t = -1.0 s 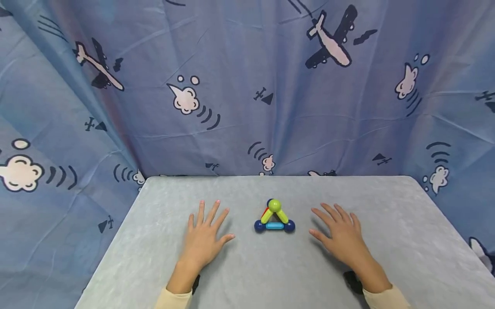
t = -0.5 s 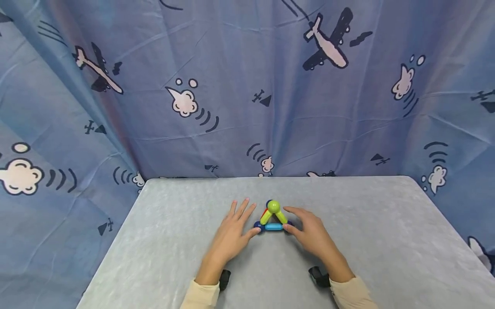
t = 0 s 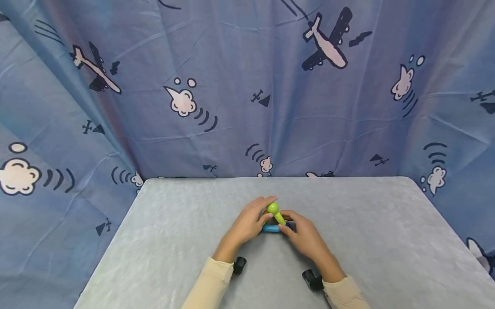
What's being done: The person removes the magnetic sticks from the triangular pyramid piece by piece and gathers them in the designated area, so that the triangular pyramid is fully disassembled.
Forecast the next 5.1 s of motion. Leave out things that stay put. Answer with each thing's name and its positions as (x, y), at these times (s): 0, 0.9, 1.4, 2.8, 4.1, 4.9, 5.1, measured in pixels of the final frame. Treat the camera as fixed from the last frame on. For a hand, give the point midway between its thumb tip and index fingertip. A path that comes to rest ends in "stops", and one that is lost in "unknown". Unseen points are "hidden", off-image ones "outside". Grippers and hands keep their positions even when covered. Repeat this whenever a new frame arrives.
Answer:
magnetic stick and ball structure: (275, 223) (272, 235) (273, 234) (274, 233) (280, 231) stops
lime green magnetic ball: (273, 208) (267, 220) (256, 214) (239, 226) (244, 229) stops
lime green magnetic stick: (263, 224) (262, 235) (260, 231) (251, 236) (258, 238) stops
left hand: (283, 206) (280, 219) (270, 213) (249, 226) (254, 228) stops
right hand: (287, 218) (283, 228) (285, 228) (304, 224) (318, 232) (319, 232) (311, 228)

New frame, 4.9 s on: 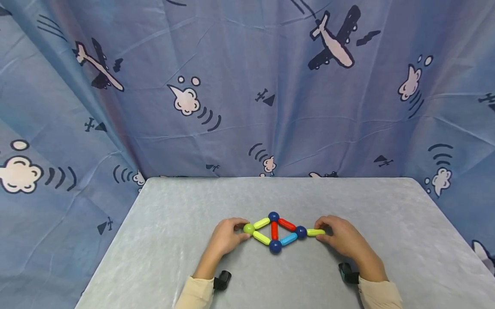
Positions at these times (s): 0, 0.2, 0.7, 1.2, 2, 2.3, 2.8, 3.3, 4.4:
right hand: (322, 234) (314, 229) (279, 238) (270, 240) (271, 242) (271, 241) (270, 241) (269, 242) (270, 226)

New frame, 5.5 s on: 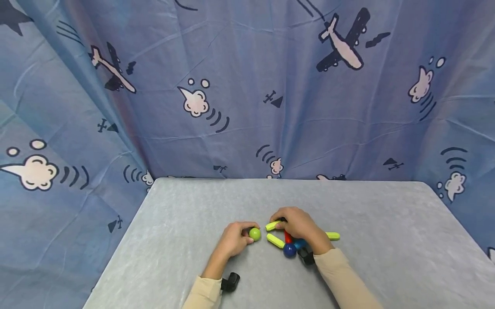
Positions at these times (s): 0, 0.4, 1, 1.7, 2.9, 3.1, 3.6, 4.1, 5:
lime green magnetic ball: (254, 233) (256, 234) (256, 234) (256, 234) (246, 201) stops
left hand: (266, 234) (266, 234) (266, 234) (267, 233) (256, 201) (255, 198) (256, 196) (253, 200) (284, 240)
right hand: (280, 225) (286, 221) (317, 233) (322, 237) stops

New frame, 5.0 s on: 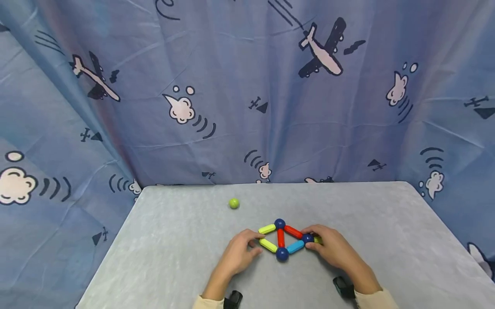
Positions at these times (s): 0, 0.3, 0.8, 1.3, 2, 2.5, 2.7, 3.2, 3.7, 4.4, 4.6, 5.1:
lime green magnetic stick: (268, 245) (267, 247) (267, 248) (267, 248) (266, 249) (265, 250) (266, 250) (266, 251) (260, 248) (261, 248) (261, 248) (251, 244)
left hand: (273, 244) (273, 244) (275, 247) (275, 247) (274, 248) (273, 249) (273, 249) (274, 249) (268, 247) (269, 248) (269, 248) (259, 243)
right hand: (311, 239) (310, 238) (308, 236) (287, 254) (286, 254) (286, 254) (286, 255) (287, 255) (293, 252) (291, 254) stops

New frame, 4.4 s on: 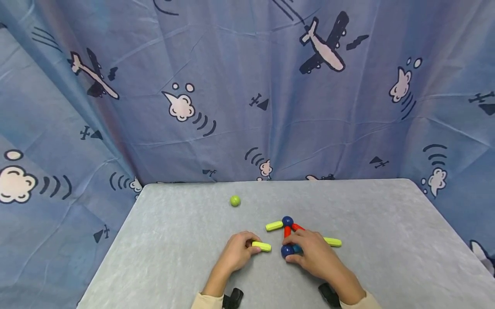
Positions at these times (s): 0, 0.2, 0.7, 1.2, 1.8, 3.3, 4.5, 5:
lime green magnetic stick: (261, 246) (262, 246) (251, 242) (234, 233) (218, 217) stops
left hand: (269, 246) (270, 246) (260, 241) (242, 234) (227, 219) (226, 214) (226, 214) (234, 207)

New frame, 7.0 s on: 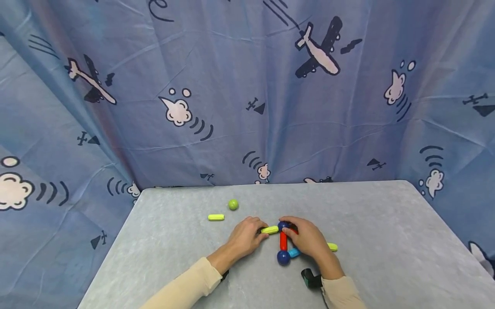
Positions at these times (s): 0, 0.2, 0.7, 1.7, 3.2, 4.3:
lime green magnetic stick: (270, 230) (269, 229) (269, 230) (271, 229) (263, 227) (236, 224)
left hand: (277, 231) (277, 231) (276, 231) (277, 229) (269, 228) (242, 225)

